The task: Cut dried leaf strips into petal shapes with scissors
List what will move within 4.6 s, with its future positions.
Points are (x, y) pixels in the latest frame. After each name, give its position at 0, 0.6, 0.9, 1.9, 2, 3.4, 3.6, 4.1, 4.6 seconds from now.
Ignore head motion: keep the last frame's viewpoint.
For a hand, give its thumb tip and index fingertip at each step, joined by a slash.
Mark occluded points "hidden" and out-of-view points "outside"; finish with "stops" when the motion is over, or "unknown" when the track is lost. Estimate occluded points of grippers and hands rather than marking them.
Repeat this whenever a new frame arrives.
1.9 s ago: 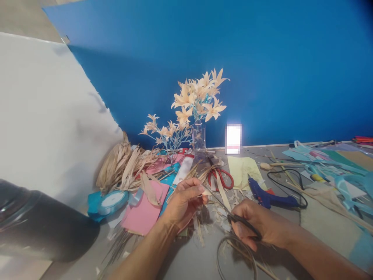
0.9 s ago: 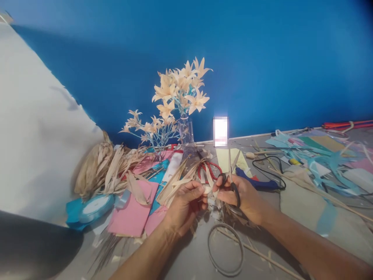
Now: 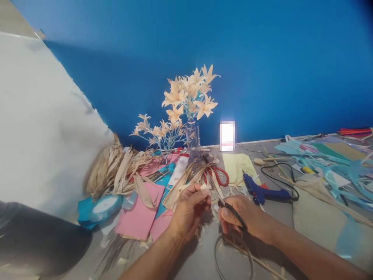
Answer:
black-handled scissors: (224, 205) (222, 211) (223, 206) (226, 212) stops
left hand: (209, 191)/(204, 194) (207, 193)/(202, 195) (206, 191)/(201, 193) (204, 197)/(202, 196) (203, 194)/(200, 193) (203, 191)/(197, 191) (202, 188)/(198, 190) (202, 187)/(197, 189) (204, 192)/(199, 192)
right hand: (218, 213)/(226, 231) (218, 221)/(236, 240) (224, 211)/(228, 231) (225, 231)/(240, 240) (225, 232)/(238, 239) (220, 221)/(234, 238) (219, 223)/(234, 243) (219, 225)/(235, 244) (221, 223)/(238, 242)

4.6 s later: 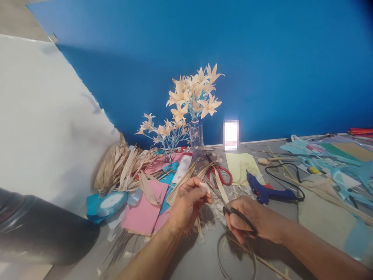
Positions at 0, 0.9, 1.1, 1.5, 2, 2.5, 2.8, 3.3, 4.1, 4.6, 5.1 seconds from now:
black-handled scissors: (228, 210) (232, 192) (240, 189) (239, 193) (237, 191) (222, 207) (222, 208) (222, 209) (241, 189) (244, 190) (241, 190)
small dried husk petal piece: (205, 186) (214, 192) (220, 196) (226, 207) (226, 204) (208, 184) (210, 185) (210, 185) (225, 201) (226, 205) (223, 198)
left hand: (208, 190)/(203, 190) (214, 195)/(210, 195) (224, 201)/(218, 201) (226, 207)/(223, 212) (227, 206)/(223, 209) (210, 186)/(206, 191) (212, 188)/(207, 193) (212, 189)/(208, 193) (219, 191)/(221, 204) (225, 206)/(223, 211) (227, 202)/(220, 202)
right hand: (225, 221)/(241, 241) (223, 213)/(227, 214) (224, 202)/(229, 196) (228, 210)/(232, 206) (226, 207)/(230, 202) (216, 214)/(225, 234) (215, 216)/(224, 234) (216, 219)/(227, 234) (225, 203)/(230, 197) (228, 205)/(233, 200) (226, 204)/(232, 196)

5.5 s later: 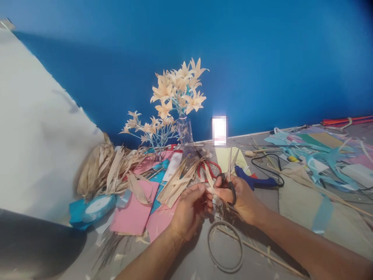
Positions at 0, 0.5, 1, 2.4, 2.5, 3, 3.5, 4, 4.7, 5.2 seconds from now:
black-handled scissors: (228, 180) (243, 161) (248, 157) (231, 174) (230, 178) (235, 182) (231, 182) (229, 184) (236, 181) (234, 184)
small dried husk petal piece: (210, 189) (203, 162) hidden hidden hidden hidden hidden hidden hidden hidden
pale dried husk strip: hidden hidden hidden (216, 188) (217, 194) (223, 202) (223, 205) (218, 207) (222, 209) (218, 212)
left hand: (207, 186)/(208, 194) (202, 160)/(202, 167) (206, 150)/(207, 153) (208, 183)/(209, 181) (216, 190)/(215, 195) (217, 197)/(219, 209) (224, 204)/(219, 208) (227, 209)/(221, 212) (208, 206)/(222, 209) (206, 201)/(218, 209)
right hand: (211, 193)/(218, 187) (228, 169)/(231, 170) (236, 162)/(238, 163) (222, 188)/(223, 183) (221, 194)/(223, 188) (227, 201)/(228, 195) (226, 206)/(226, 198) (223, 204)/(224, 199) (226, 203)/(228, 197) (224, 206)/(227, 200)

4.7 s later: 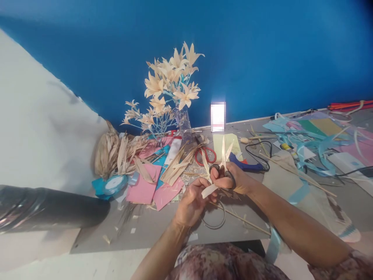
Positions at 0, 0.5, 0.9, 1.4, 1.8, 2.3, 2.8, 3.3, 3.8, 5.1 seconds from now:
black-handled scissors: (224, 169) (222, 171) (217, 171) (220, 170) (216, 171) (216, 170) (217, 169) (217, 170) (220, 168) (215, 171)
pale dried husk strip: (209, 191) (206, 192) (208, 186) (212, 189) (210, 180) (208, 176) (204, 178) (204, 179) (204, 178) (205, 186)
left hand: (197, 190)/(209, 191) (195, 186)/(206, 190) (210, 185)/(206, 188) (212, 189)/(209, 193) (208, 183)/(204, 187) (205, 180)/(203, 186) (203, 182)/(203, 183) (202, 183)/(201, 185) (196, 176)/(200, 177) (204, 183)/(203, 186)
right hand: (213, 186)/(216, 181) (212, 188)/(215, 183) (210, 189)/(211, 181) (212, 190)/(214, 181) (206, 186)/(209, 179) (202, 186)/(207, 179) (205, 182)/(210, 178) (203, 184)/(209, 178) (207, 178)/(212, 173) (208, 185)/(211, 180)

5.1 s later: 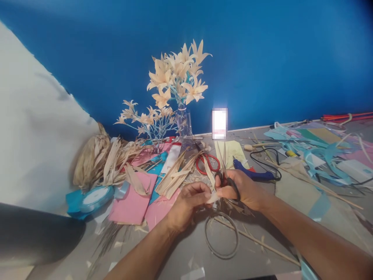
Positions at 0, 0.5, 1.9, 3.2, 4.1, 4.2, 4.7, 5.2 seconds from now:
black-handled scissors: (224, 178) (227, 173) hidden (211, 195) stops
pale dried husk strip: (213, 198) (214, 190) (196, 170) (195, 171) (194, 171) (193, 170) (192, 172) (184, 174)
left hand: (212, 193)/(210, 197) (209, 186)/(208, 196) (200, 180)/(196, 183) (198, 180)/(195, 185) (197, 181)/(194, 186) (197, 180)/(194, 185) (196, 180)/(190, 185) (186, 175)/(181, 179)
right hand: (217, 196)/(219, 189) (218, 188)/(220, 185) unknown

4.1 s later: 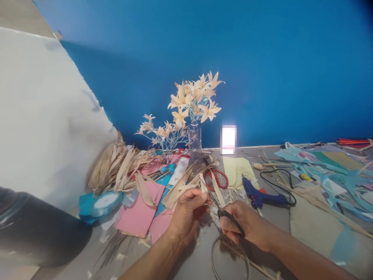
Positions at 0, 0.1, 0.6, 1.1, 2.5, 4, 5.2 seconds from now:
black-handled scissors: (222, 212) (222, 212) (222, 212) (222, 213) (222, 218) (224, 209) (236, 192)
pale dried husk strip: (203, 184) (203, 184) (202, 186) (194, 187) (193, 190) (196, 190) (220, 209)
left hand: (207, 195)/(203, 200) (207, 195)/(203, 200) (206, 194)/(199, 199) (196, 189)/(190, 192) (195, 190)/(189, 193) (202, 192)/(196, 196) (223, 210)/(218, 213)
right hand: (219, 221)/(231, 241) (219, 220)/(231, 240) (218, 220)/(234, 241) (217, 221)/(236, 241) (218, 232)/(239, 248) (216, 220)/(230, 233) (224, 209)/(226, 201)

